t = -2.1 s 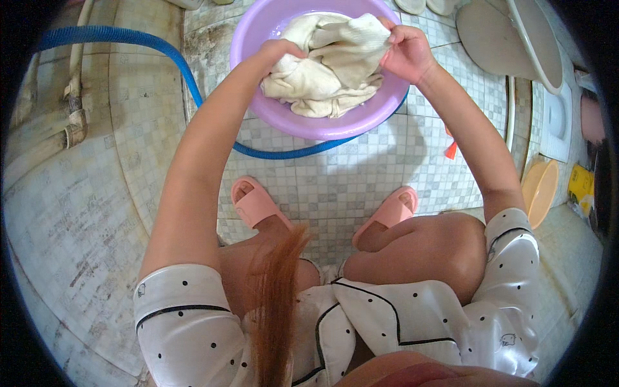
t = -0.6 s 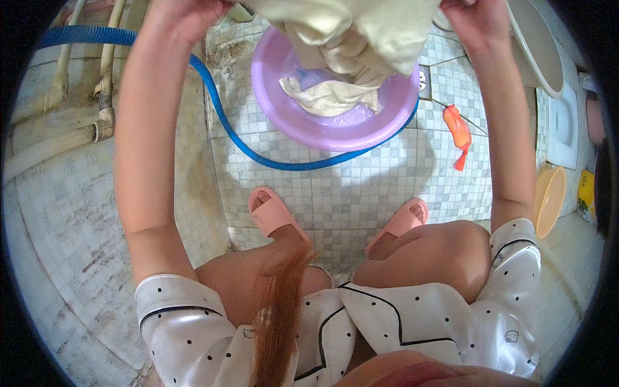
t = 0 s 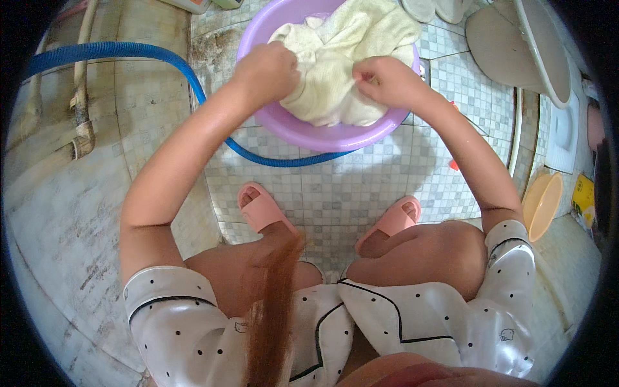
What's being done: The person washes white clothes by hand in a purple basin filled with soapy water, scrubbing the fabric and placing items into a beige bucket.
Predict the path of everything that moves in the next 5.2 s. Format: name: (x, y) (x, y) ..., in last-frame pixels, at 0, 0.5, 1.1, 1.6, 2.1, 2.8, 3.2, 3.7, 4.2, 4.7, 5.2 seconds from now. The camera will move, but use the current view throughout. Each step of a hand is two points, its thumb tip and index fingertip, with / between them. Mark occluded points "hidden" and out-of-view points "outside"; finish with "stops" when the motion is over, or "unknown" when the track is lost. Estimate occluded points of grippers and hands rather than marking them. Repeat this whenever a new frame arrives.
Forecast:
cream-white garment: (340, 63) (336, 80) (336, 75) (333, 83) (332, 84) (330, 76) (332, 80) (334, 86) (336, 84) (336, 91) (331, 92)
left hand: (302, 74)/(292, 62) (327, 59)/(324, 38) (332, 32)/(323, 31) (327, 67)/(319, 42) (327, 58)/(322, 46) (315, 70)/(311, 57) (327, 73)/(327, 42) (327, 51)/(319, 41) (316, 85)/(311, 71) (331, 92)/(333, 64) (330, 60)/(329, 39)
right hand: (364, 76)/(363, 69) (335, 68)/(341, 43) (350, 33)/(346, 38) (334, 67)/(334, 35) (333, 57)/(341, 50) (349, 76)/(345, 55) (334, 74)/(336, 41) (332, 56)/(337, 41) (351, 86)/(351, 67) (335, 87)/(340, 55) (342, 58)/(342, 42)

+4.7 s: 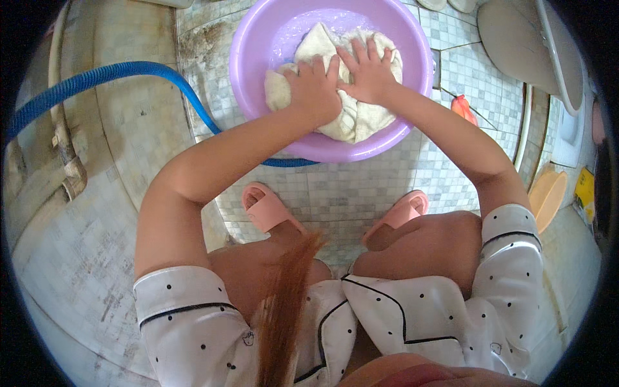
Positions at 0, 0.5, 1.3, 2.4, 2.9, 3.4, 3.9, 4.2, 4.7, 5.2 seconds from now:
cream-white garment: (339, 85) (333, 85) (341, 59) (330, 65) (332, 72) (332, 78) (339, 68) (337, 70) (330, 76) (337, 71)
left hand: (334, 87)/(335, 56) (330, 51)/(329, 28) (293, 80)/(265, 77) (331, 51)/(325, 30) (321, 81)/(322, 63) (325, 51)/(320, 26) (328, 24)/(315, 18) (274, 59)/(269, 50) (304, 57)/(297, 37) (286, 84)/(278, 64)
right hand: (338, 81)/(342, 45) (344, 48)/(343, 31) (381, 81)/(371, 70) (337, 50)/(332, 24) (347, 84)/(336, 57) (335, 59)/(347, 32) (348, 30)/(348, 20) (417, 15)/(398, 6) (434, 6)/outside (357, 70)/(376, 54)

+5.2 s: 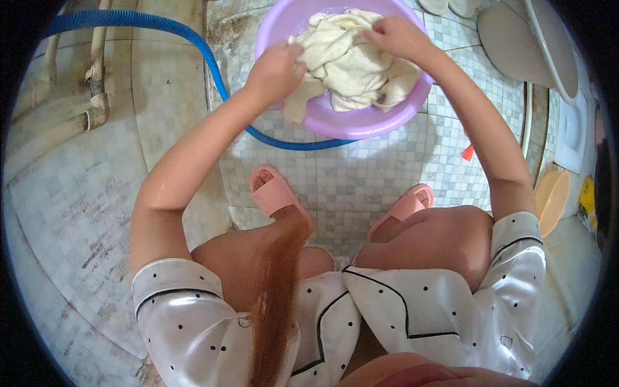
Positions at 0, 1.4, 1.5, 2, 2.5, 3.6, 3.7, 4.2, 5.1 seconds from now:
cream-white garment: (348, 60) (345, 68) (347, 65) (369, 57) (379, 47) (340, 57) (347, 54) (344, 61) (353, 60)
left hand: (303, 68)/(296, 51) (324, 18)/(337, 10) (345, 18)/(349, 5) (359, 45)/(353, 39) (357, 45)/(360, 36) (285, 28)/(301, 33) (288, 22)/(306, 27) (295, 20)/(312, 25) (314, 19)/(323, 17)
right hand: (366, 58)/(383, 48) (355, 46)/(350, 15) (359, 26)/(352, 8) outside outside (389, 23)/(385, 29) (395, 16)/(380, 23) (377, 45)/(381, 47) (416, 30)/(426, 31)

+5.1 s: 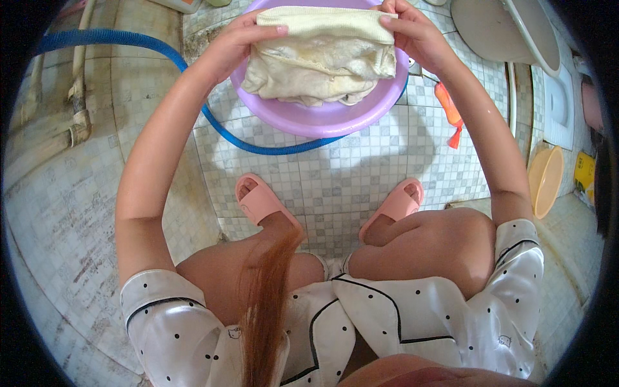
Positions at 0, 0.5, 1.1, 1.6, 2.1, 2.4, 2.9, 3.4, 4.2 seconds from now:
cream-white garment: (322, 56) (319, 66) (319, 74) (318, 66) (317, 76) (326, 62) (317, 69) (319, 70) (323, 64)
left hand: (279, 20)/(289, 18) (294, 32)/(290, 14) (308, 34)/(309, 24) (303, 40)/(304, 18) (307, 40)/(304, 25) (305, 25)/(304, 21) (312, 45)/(309, 22) (313, 42)/(309, 27) (307, 32)/(294, 25)
right hand: (382, 18)/(393, 18) (341, 28)/(339, 13) (324, 31)/(324, 19) (316, 47)/(319, 25) (315, 38)/(321, 28) (327, 22)/(327, 19) (318, 50)/(316, 22) (320, 45)/(323, 25) (348, 37)/(356, 33)

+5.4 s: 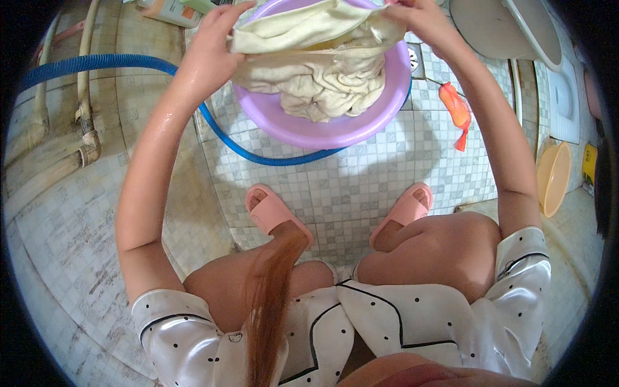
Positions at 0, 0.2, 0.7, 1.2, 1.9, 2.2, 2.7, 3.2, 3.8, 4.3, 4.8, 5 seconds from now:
cream-white garment: (324, 58) (319, 63) (321, 72) (348, 60) (323, 72) (326, 67) (327, 65) (337, 60) (328, 60) (334, 59) (309, 66) (309, 66)
soap in orange mesh bag: (457, 109) (457, 109) (457, 109) (457, 109) (445, 96) (454, 93) (292, 53) (278, 42) (280, 36) (273, 46) (337, 50) (351, 47)
left hand: (245, 44)/(252, 13) (261, 61)/(259, 46) (288, 26)/(294, 42) (296, 42)/(303, 45) (290, 83)/(297, 73) (301, 56)/(309, 60) (270, 55)/(293, 49) (261, 52)/(279, 42) (268, 47)/(292, 45) (264, 47)/(288, 45) (294, 64)/(299, 60) (291, 56)/(291, 51)
right hand: (384, 20)/(383, 19) (383, 7)/(381, 14) (351, 80)/(345, 55) (386, 40)/(368, 28) (443, 101)/(453, 90) (440, 82)/(451, 87) (274, 75)/(293, 55) (264, 58)/(281, 43) (265, 58)/(278, 44) (253, 76)/(268, 49) (345, 17)/(330, 30) (343, 30)/(332, 42)

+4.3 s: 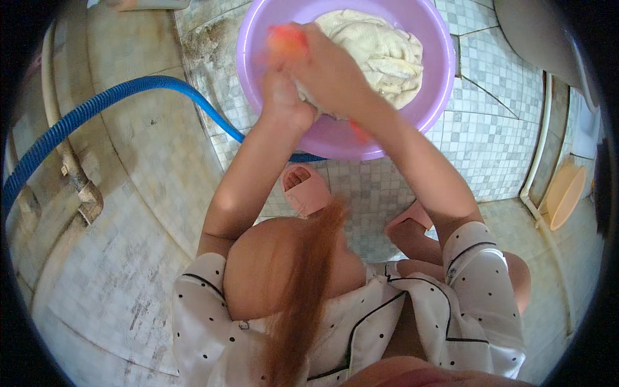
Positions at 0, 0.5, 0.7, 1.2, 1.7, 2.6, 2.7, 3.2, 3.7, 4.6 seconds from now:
cream-white garment: (368, 56) (338, 66) (337, 64) (347, 68) (374, 57) (343, 74) (350, 65) (343, 64) (336, 60) (357, 62)
soap in orange mesh bag: (293, 46) (375, 50) (392, 46) (351, 38) (315, 49) (366, 41) (457, 37) (494, 110) stops
left hand: (278, 39)/(308, 33) (321, 68)/(325, 59) (316, 55)/(314, 44) (317, 41)/(338, 42) (293, 38)/(321, 26) (306, 36)/(339, 39) (313, 39)/(338, 40) (343, 84)/(317, 84) (286, 14)/(285, 2) (303, 13)/(325, 25)
right hand: (269, 83)/(284, 42) (385, 5)/(360, 14) (381, 20)/(362, 30) (315, 43)/(338, 34) (289, 82)/(312, 36) (346, 64)/(357, 36) (425, 43)/(431, 28) (385, 46)/(392, 21) (365, 28)/(350, 26) (313, 14)/(320, 29)

